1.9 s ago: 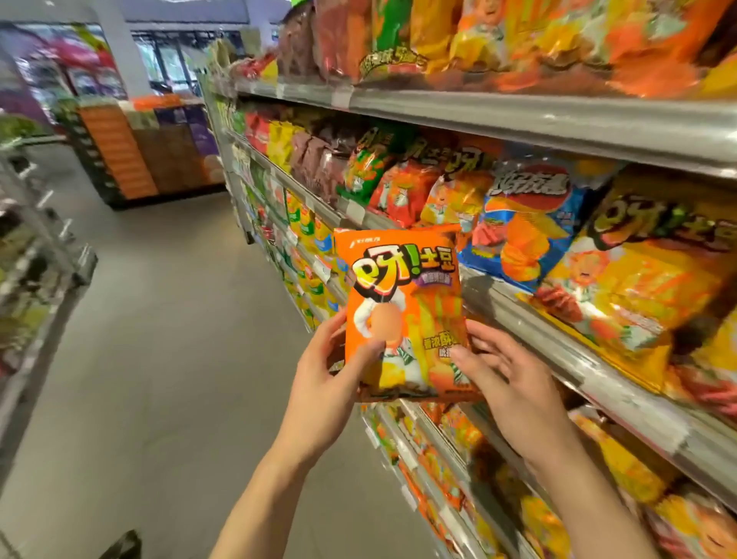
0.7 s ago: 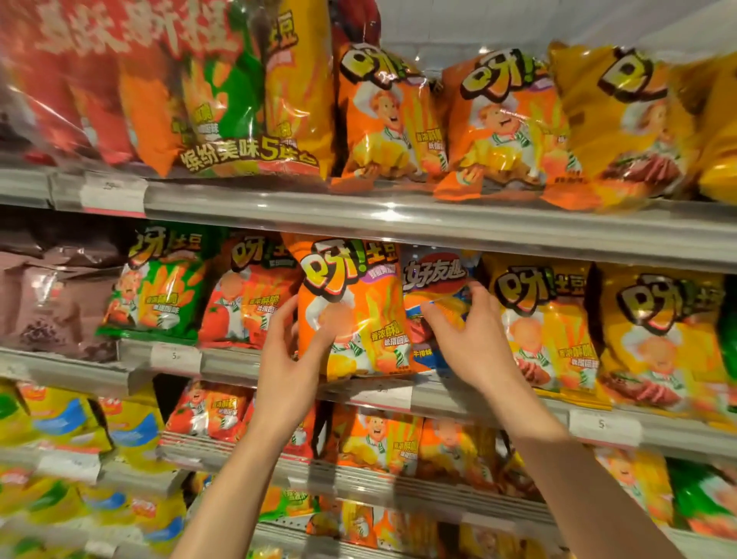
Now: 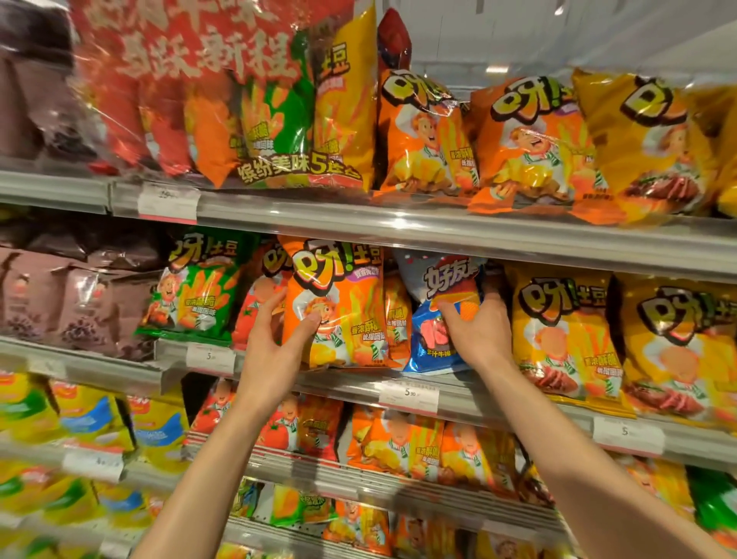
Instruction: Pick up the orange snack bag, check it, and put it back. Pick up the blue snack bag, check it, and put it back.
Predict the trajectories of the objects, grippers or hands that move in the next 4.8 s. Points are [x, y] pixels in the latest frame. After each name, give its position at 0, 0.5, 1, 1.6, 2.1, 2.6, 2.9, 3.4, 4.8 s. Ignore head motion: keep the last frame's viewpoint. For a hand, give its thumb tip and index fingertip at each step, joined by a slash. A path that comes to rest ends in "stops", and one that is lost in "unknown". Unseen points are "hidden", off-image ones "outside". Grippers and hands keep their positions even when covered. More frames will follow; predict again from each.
orange snack bag: [336, 303] [334, 308] [412, 313] [467, 314] stops
blue snack bag: [443, 311] [441, 309] [529, 338] [594, 361] [501, 347] [465, 373] [573, 394] outside outside
left hand: [316, 313]/[294, 286] [309, 319]/[286, 289] [392, 328]/[371, 299] [462, 320]/[431, 304] [481, 347]/[473, 318] [434, 382]/[428, 350] [548, 405]/[543, 374] outside outside
right hand: [439, 297]/[475, 297] [442, 280]/[481, 290] [534, 313]/[593, 306] [610, 347]/[669, 340] [519, 328]/[545, 327] [495, 366]/[499, 349] [633, 389]/[625, 372] outside outside

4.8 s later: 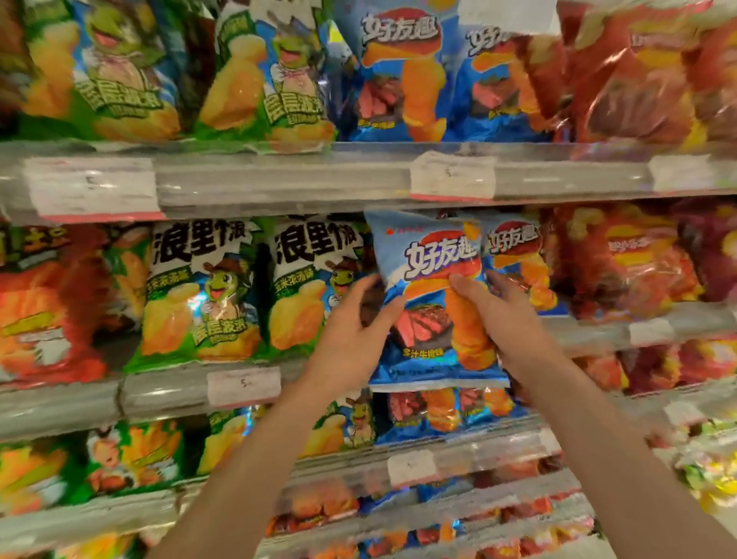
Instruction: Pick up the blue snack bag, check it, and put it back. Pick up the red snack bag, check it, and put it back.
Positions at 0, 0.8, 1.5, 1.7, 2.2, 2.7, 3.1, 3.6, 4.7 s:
blue snack bag: [433, 300] [422, 275] stops
left hand: [400, 297]/[390, 272] [366, 280]/[322, 243] [351, 272]/[332, 239] [350, 275]/[331, 239] [350, 275]/[328, 245] [371, 371]/[350, 340] [307, 473]/[290, 431] outside outside
right hand: [452, 271]/[464, 271] [422, 272]/[455, 233] [407, 281]/[424, 239] [406, 281]/[425, 239] [410, 282]/[434, 238] [434, 371]/[428, 334] [385, 467]/[378, 413] outside outside/[18, 324]

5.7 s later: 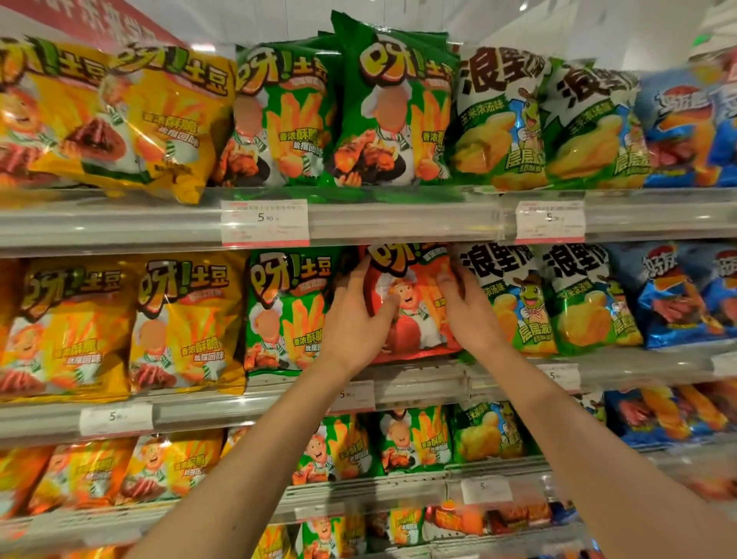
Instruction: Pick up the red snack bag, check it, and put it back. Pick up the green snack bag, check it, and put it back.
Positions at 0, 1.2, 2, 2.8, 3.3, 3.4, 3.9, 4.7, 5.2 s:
red snack bag: [411, 302] [352, 387] outside outside outside outside outside outside outside
left hand: [400, 293]/[369, 255] [312, 406]/[288, 345] outside outside outside outside outside outside outside
right hand: [441, 270]/[448, 261] [390, 389]/[389, 361] outside outside outside outside outside outside outside

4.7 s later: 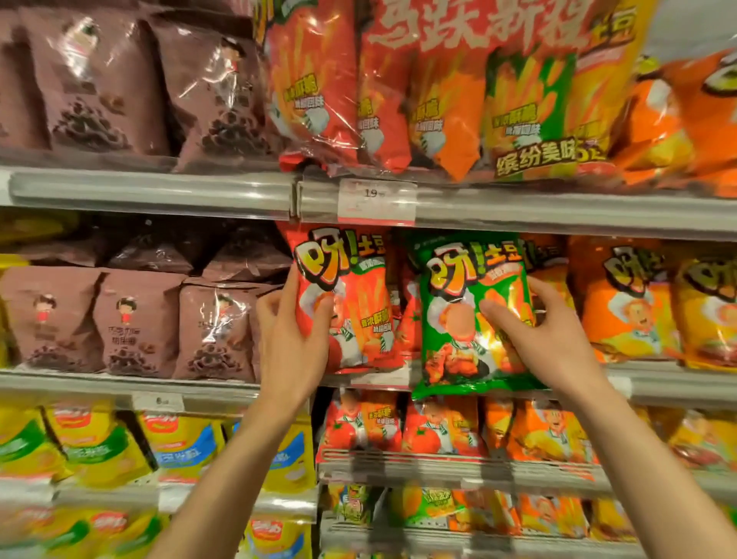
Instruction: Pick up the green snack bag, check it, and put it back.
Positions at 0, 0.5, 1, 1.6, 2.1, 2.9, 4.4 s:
red snack bag: [349, 297] [358, 287] [362, 287] [368, 288] [361, 286] [361, 286] hidden
green snack bag: [473, 313] [481, 317] [483, 320] [478, 316] [480, 319] [427, 343] outside
left hand: [325, 296]/[293, 258] [328, 269]/[302, 239] [330, 272]/[307, 245] [345, 290]/[329, 265] [374, 297]/[361, 262] [400, 341]/[389, 301] outside
right hand: [485, 301]/[507, 280] [498, 308]/[526, 282] [500, 313]/[528, 289] [492, 308]/[516, 295] [496, 313]/[523, 291] [453, 331]/[462, 316] outside

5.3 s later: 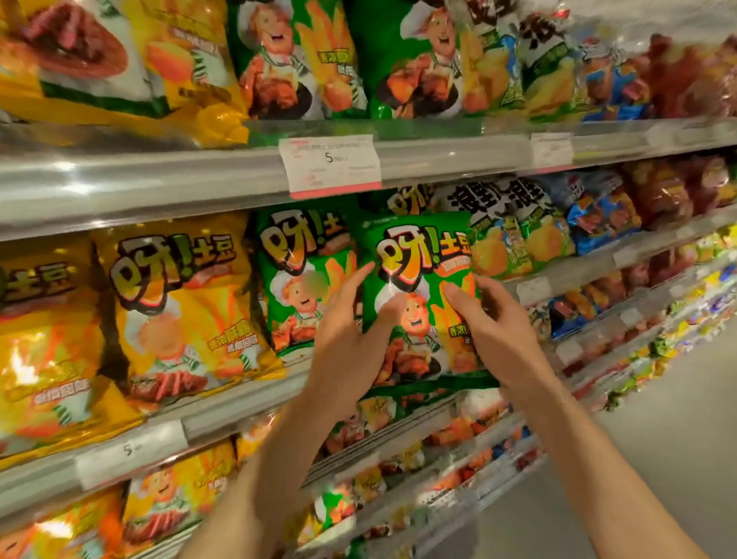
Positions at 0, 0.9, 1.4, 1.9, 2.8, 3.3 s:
green snack bag: [424, 302] [435, 250] [427, 249] [433, 248] stops
left hand: [403, 292]/[375, 255] [354, 256]/[334, 229] [364, 272]/[348, 227] [358, 271]/[333, 229] [439, 249]/[412, 207] [404, 261]/[386, 228]
right hand: [452, 283]/[459, 274] [450, 224]/[455, 214] [445, 226]/[440, 217] [412, 265]/[432, 207] [449, 250]/[443, 223] [439, 257]/[452, 207]

